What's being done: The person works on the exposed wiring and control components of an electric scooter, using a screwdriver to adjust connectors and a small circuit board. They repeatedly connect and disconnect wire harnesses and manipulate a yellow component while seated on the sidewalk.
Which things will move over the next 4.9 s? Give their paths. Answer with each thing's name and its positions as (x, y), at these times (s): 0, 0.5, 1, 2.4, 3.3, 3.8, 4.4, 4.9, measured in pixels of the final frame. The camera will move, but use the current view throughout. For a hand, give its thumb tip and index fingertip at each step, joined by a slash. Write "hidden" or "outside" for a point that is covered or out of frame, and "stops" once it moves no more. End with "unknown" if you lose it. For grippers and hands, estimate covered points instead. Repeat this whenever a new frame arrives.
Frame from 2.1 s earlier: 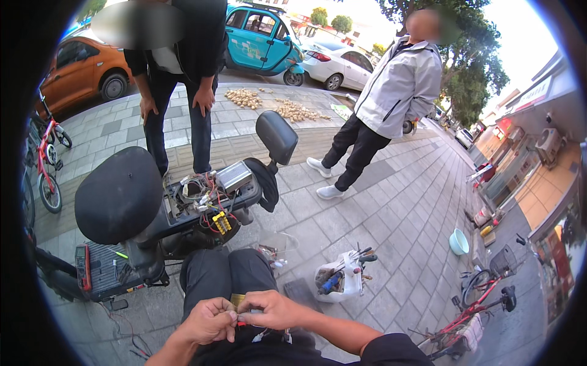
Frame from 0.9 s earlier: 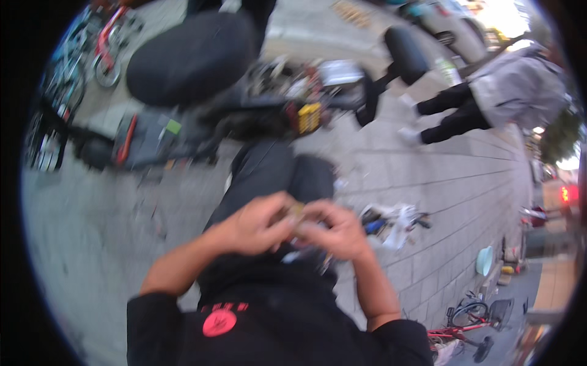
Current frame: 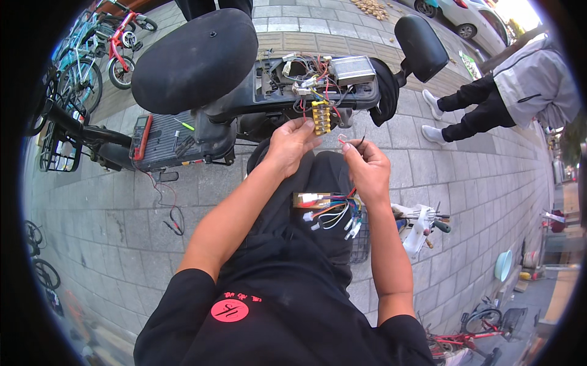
left hand: (312, 121)/(314, 120) (315, 127)/(313, 122) (315, 142)/(317, 146) (313, 143)/(317, 149) (321, 156)/(320, 160) (315, 139)/(318, 140) (315, 125)/(318, 125) (313, 123)/(318, 124)
right hand: (347, 146)/(345, 147) (336, 142)/(335, 141) (325, 152)/(327, 148) (333, 156)/(332, 153) (327, 165)/(329, 159) (337, 153)/(338, 148) (336, 132)/(338, 128) (334, 125)/(338, 124)

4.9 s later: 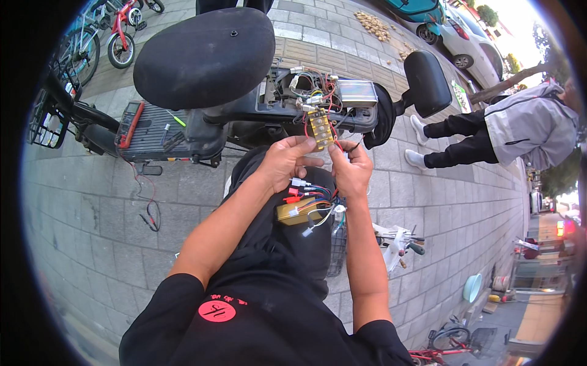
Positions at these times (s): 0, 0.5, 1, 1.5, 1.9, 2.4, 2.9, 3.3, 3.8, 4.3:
right hand: (332, 145)/(335, 145) (333, 146)/(336, 144) (343, 152)/(340, 149) (332, 149)/(333, 147) (330, 148)/(332, 146) stops

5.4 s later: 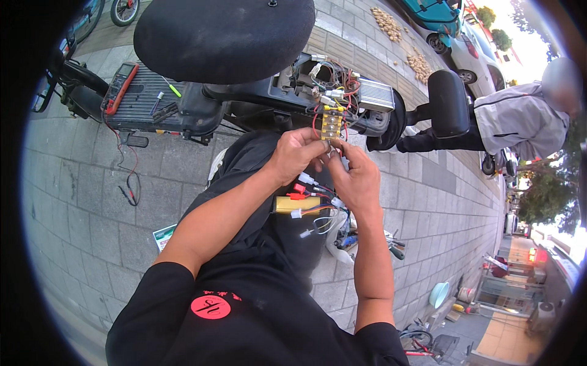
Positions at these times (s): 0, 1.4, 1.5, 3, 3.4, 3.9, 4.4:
right hand: (335, 154)/(337, 142) (334, 151)/(339, 142) (334, 152)/(338, 143) (352, 149)/(351, 142) (384, 192)/(383, 185) (347, 55)/(347, 43) outside

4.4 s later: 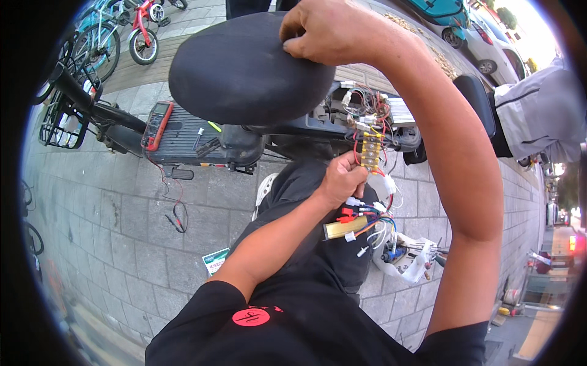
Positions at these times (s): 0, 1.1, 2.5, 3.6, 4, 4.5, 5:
right hand: (298, 38)/(294, 37) (381, 176)/(381, 168) (381, 175)/(385, 172) (381, 173)/(383, 168) (384, 175)/(384, 168) (385, 174)/(388, 171) (382, 174)/(383, 167)

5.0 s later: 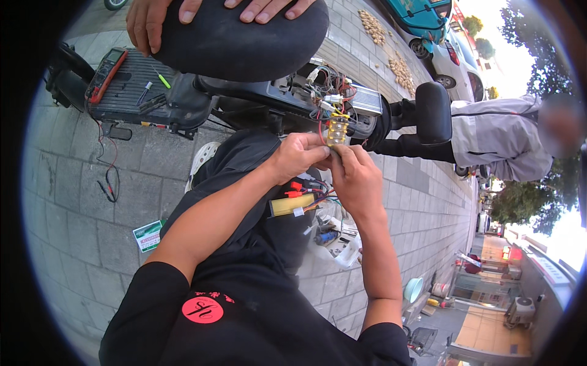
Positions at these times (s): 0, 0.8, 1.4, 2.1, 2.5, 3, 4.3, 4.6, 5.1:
yellow terminal block: (337, 130) (336, 131) (340, 130) (338, 130) (335, 130) (333, 130) (325, 127) (320, 127) (310, 124)
left hand: (328, 150)/(337, 146) (326, 150)/(333, 148) (331, 150)/(338, 149) (326, 149)/(332, 148) (324, 149)/(329, 147) (322, 148)/(327, 147) (317, 146)/(324, 135) (309, 147)/(319, 139) (311, 141)/(311, 125)
right hand: (337, 154)/(340, 147) (333, 157)/(337, 148) (338, 157)/(340, 147) (333, 156)/(336, 153) (334, 158)/(337, 148) (329, 158)/(331, 149) (329, 154)/(334, 146) (323, 156)/(331, 148) (320, 147)/(318, 135)

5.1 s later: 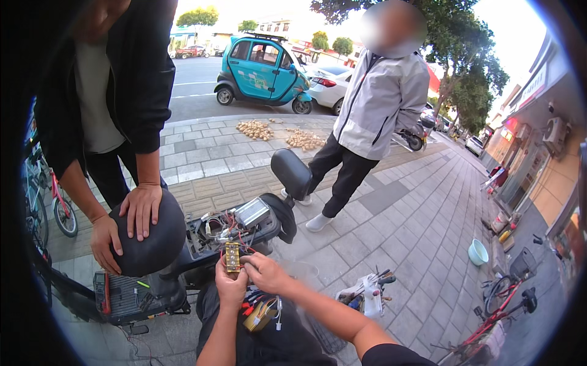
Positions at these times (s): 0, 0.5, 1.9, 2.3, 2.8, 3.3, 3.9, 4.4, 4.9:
yellow terminal block: (233, 257) (229, 254) (206, 260) (198, 265) (207, 263) (218, 260) (230, 254) stops
T-handle socket wrench: hidden hidden (268, 309) (265, 313) (272, 304) (287, 285) (351, 278) (340, 244) (286, 237)
left hand: (243, 266)/(235, 257) (238, 267)/(224, 252) (215, 270)/(201, 266) (210, 275)/(191, 269) (217, 274)/(202, 268) (226, 270)/(216, 259) (238, 268)/(225, 258) stops
right hand: (248, 266)/(244, 259) (245, 265)/(240, 261) (275, 313)/(275, 314) (265, 320)/(265, 321) (268, 310)/(270, 309) (287, 281)/(288, 277) (339, 300)/(338, 297) (360, 237)/(362, 239) (325, 221)/(325, 218)

